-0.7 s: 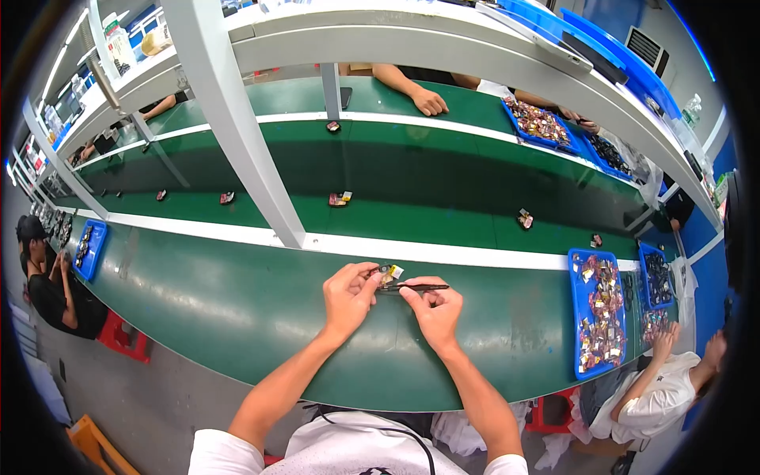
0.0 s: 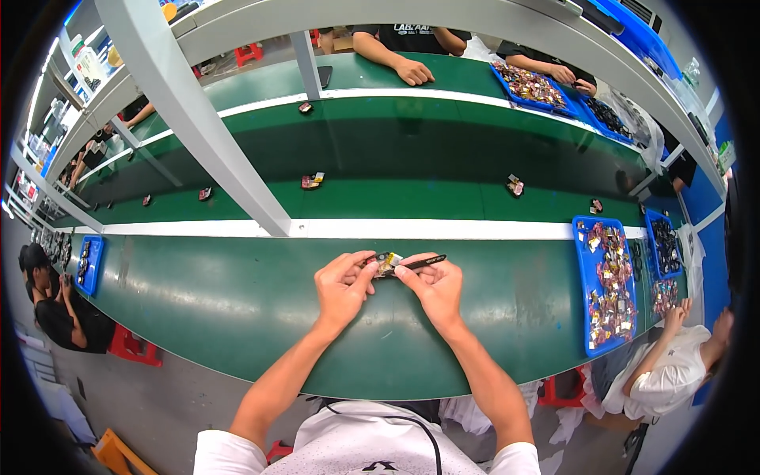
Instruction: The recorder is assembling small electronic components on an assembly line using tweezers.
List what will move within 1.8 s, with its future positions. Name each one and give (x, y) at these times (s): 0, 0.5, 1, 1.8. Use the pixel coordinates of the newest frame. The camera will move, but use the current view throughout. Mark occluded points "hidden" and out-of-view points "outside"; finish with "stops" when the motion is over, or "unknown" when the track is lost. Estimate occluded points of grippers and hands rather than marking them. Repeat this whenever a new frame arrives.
black tweezers: (422, 262) (423, 263) (425, 267) (420, 278)

